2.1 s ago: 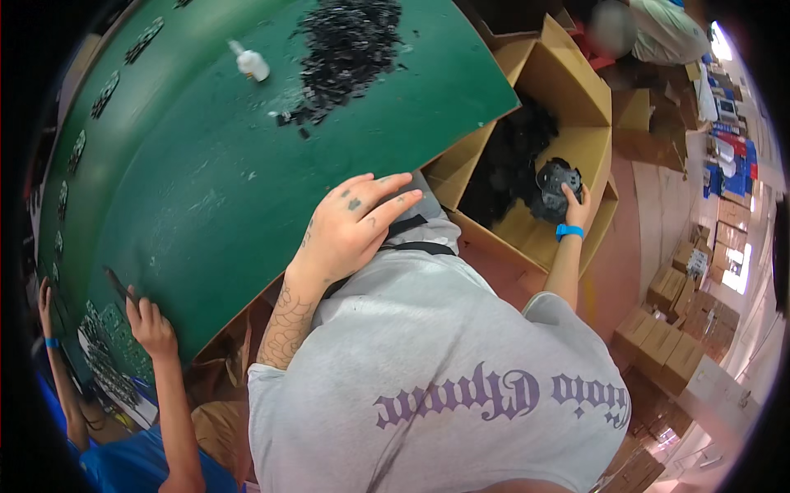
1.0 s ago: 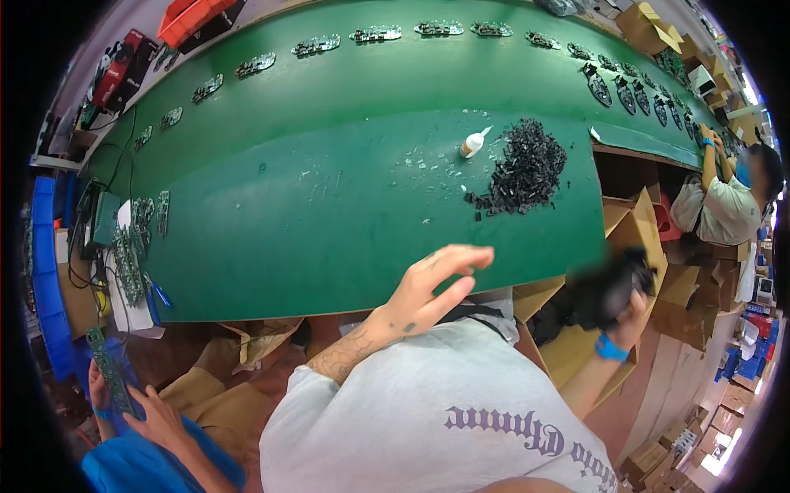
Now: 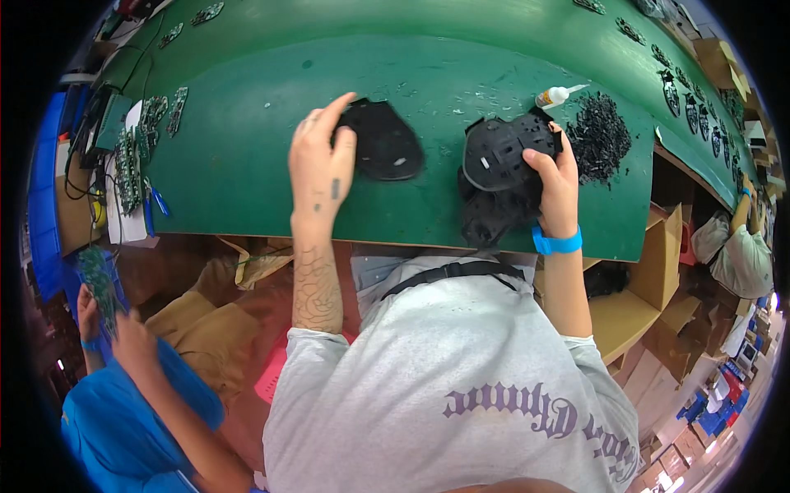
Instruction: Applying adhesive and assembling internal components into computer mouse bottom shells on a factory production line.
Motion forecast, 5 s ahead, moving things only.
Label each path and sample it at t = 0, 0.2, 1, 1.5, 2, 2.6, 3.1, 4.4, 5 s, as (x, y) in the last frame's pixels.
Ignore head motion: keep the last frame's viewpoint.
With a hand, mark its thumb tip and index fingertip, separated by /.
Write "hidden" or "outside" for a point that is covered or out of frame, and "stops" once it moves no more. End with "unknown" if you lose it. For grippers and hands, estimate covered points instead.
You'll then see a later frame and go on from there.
black mouse bottom shell: (383, 139) (370, 155) stops
black mouse bottom shell: hidden hidden (422, 156) (394, 100) stops
black mouse bottom shell: (504, 153) (478, 132) (454, 143) stops
black mouse bottom shell: hidden hidden (490, 160) (489, 160) (509, 206) (498, 213) stops
black mouse bottom shell: hidden hidden (544, 226) (536, 212) (536, 212) (546, 209) (559, 231) (552, 220) (552, 220)
black mouse bottom shell: hidden hidden (585, 214) (614, 223) (610, 242) (597, 232) stops
left hand: (342, 128)/(350, 97) (352, 134)/(356, 103) (392, 119)/(402, 101) (475, 178)/(448, 145) (480, 242)/(501, 225) (532, 261)/(553, 230) (519, 235)/(534, 230) (557, 272)/(579, 262) (560, 273)/(584, 261)
right hand: (525, 150)/(528, 121) (494, 134)/(510, 109) (577, 213)/(584, 197) (623, 219)/(640, 207) (611, 230)/(623, 207) (612, 185)/(615, 180) (609, 231)/(610, 225) (588, 256)/(593, 251) (632, 183)/(633, 176)

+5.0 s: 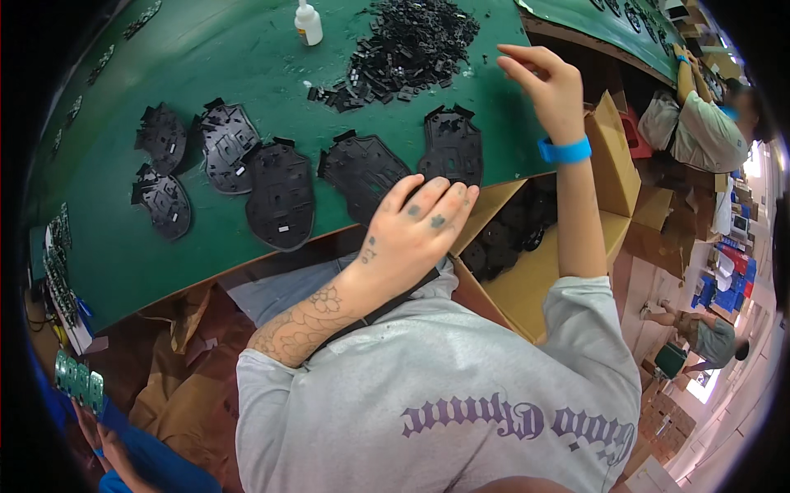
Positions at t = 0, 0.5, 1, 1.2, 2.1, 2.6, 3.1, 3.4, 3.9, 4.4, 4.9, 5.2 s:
left hand: (444, 224)/(469, 196) (456, 224)/(471, 192) (384, 243)/(394, 217) (383, 238)/(391, 216) (382, 235)/(390, 218) (384, 234)/(392, 216) (320, 262)/(323, 245) (340, 250)/(348, 231) (345, 245)/(352, 223) (346, 242)/(354, 224) (342, 235)/(348, 207) (346, 233)/(348, 204)
right hand: (501, 69)/(500, 60) (481, 107)/(479, 98) (432, 177)/(422, 169) (421, 172)/(413, 166) (414, 182)/(415, 173) (480, 63)/(483, 53) (489, 61)/(492, 56) (419, 128)/(408, 116) (363, 194)/(355, 183) (367, 194)/(363, 187) (472, 70)/(476, 59) (475, 49)/(484, 47)

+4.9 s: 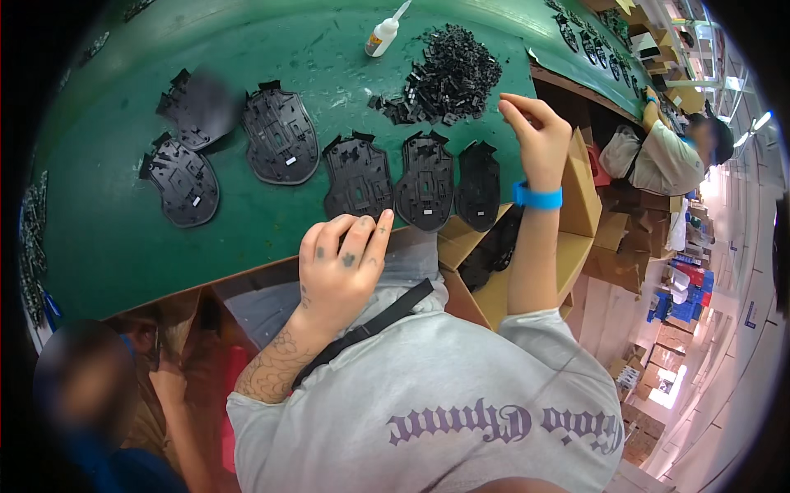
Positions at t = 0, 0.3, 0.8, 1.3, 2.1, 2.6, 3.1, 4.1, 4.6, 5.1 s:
black mouse bottom shell: (197, 108) (197, 108) (197, 108) (197, 108) (197, 108) (197, 108) (204, 64) (235, 79) (240, 84) (240, 84)
left hand: (369, 244)/(385, 216) (372, 242)/(384, 213) (354, 225)/(343, 177) (347, 212)/(330, 161) (345, 211)/(330, 159) (314, 203)/(309, 159) (223, 113)/(211, 92) (270, 132)/(270, 96) (267, 139)/(278, 110) (267, 139)/(279, 109)
right hand: (495, 109)/(497, 101) (488, 90)/(494, 88) (485, 84)/(485, 75) (338, 133)/(331, 124) (329, 131)/(331, 116) (362, 99)/(357, 85) (508, 74)/(507, 66) (297, 77)/(289, 77) (288, 89)/(281, 84) (282, 89)/(282, 70)

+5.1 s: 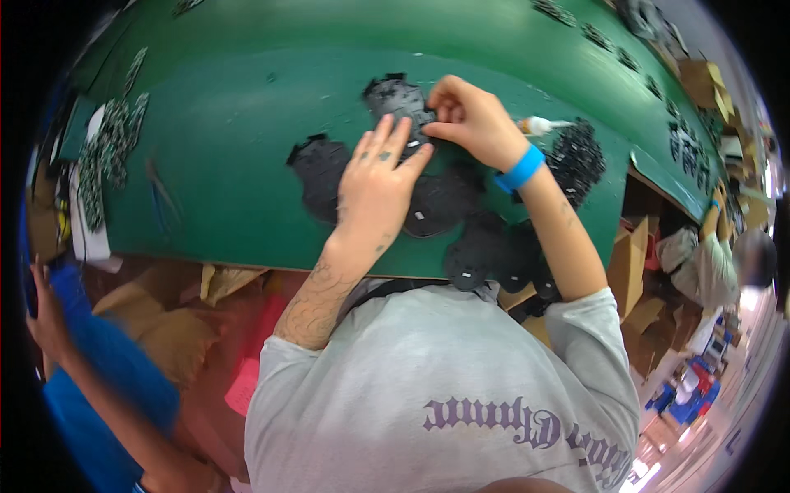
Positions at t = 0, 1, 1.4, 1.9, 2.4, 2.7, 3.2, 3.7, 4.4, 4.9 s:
white glue bottle: (535, 126) (535, 126) (535, 126) (535, 126) (535, 126) (535, 126) (535, 126) (554, 122) (498, 125) (484, 124)
left hand: (406, 168)/(423, 146) (397, 198)/(404, 163) (362, 233)/(365, 211) unknown
right hand: (428, 126)/(431, 107) (579, 164)/(575, 155) (367, 188)/(357, 181) (370, 186)/(366, 180) (365, 186)/(363, 178) (365, 187)/(364, 177) (529, 154)/(562, 145) (559, 125)/(550, 110) (474, 100)/(489, 118) (455, 100)/(475, 119)

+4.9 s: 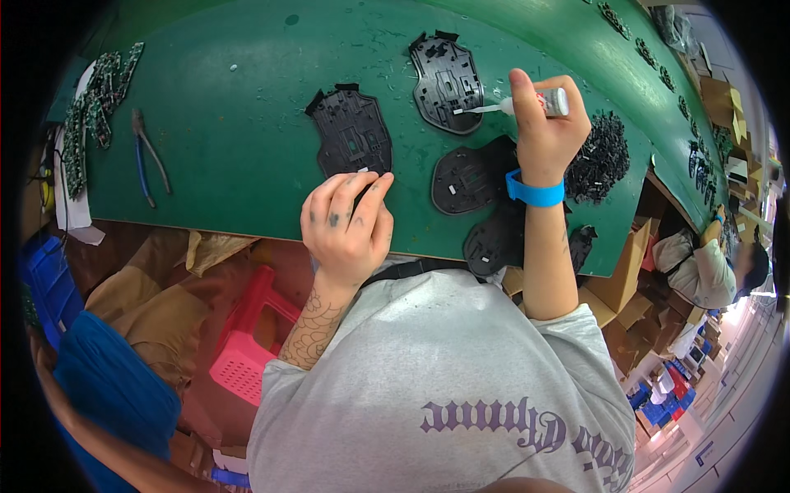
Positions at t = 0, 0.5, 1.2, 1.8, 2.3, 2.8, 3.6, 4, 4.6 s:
white glue bottle: (537, 104) (465, 141) (446, 132) (529, 197) (544, 198) (565, 258) (572, 273) (591, 277) (585, 272)
left hand: (374, 202)/(388, 176) (367, 216)/(381, 190) (371, 215)/(383, 188) (436, 243)/(456, 217) (433, 239)/(456, 217) (450, 283)/(478, 274) (449, 282)/(476, 273) (476, 309)/(500, 301) (482, 299)/(512, 284)
right hand: (511, 72)/(527, 97) (428, 114)/(453, 130) (413, 107)/(439, 126) (511, 163)/(525, 186) (528, 165)/(540, 190) (557, 230)/(561, 249) (567, 246)/(568, 264) (594, 254)/(588, 270) (578, 249)/(578, 264)

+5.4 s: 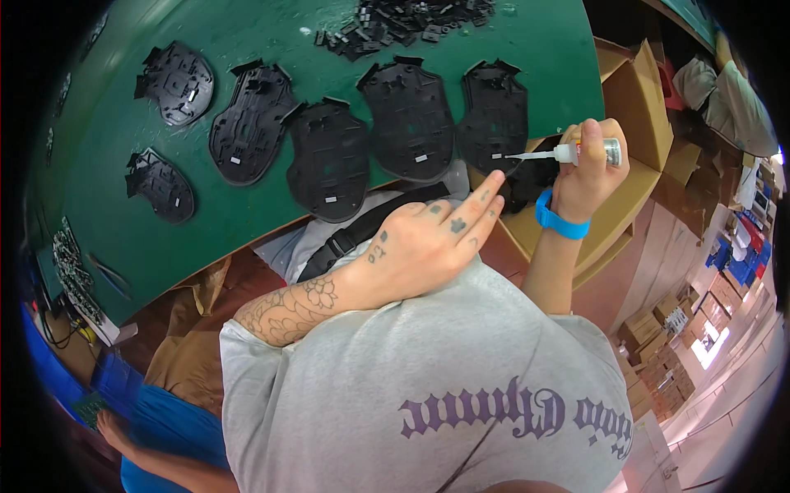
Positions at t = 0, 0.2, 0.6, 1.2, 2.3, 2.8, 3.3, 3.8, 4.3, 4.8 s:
white glue bottle: (589, 153) (588, 156) (586, 149) (578, 4) outside stops
black mouse bottom shell: (409, 120) (409, 120) (409, 120) (394, 94) (210, 170) (196, 92) (382, 12) hidden hidden hidden
left hand: (450, 231)/(487, 204) (448, 223)/(482, 194) (448, 221)/(483, 190) (478, 99)/(483, 56) (230, 149)/(197, 110) (263, 81)/(214, 41) (357, 46)/outside (214, 200)/(189, 171) (258, 139)/(233, 90) (265, 114)/(235, 76)
right hand: (591, 119)/(587, 147) (587, 121)/(582, 150) (581, 114)/(578, 141) (557, 8)/outside outside (337, 65)/(336, 50) (416, 60)/(406, 31) unknown

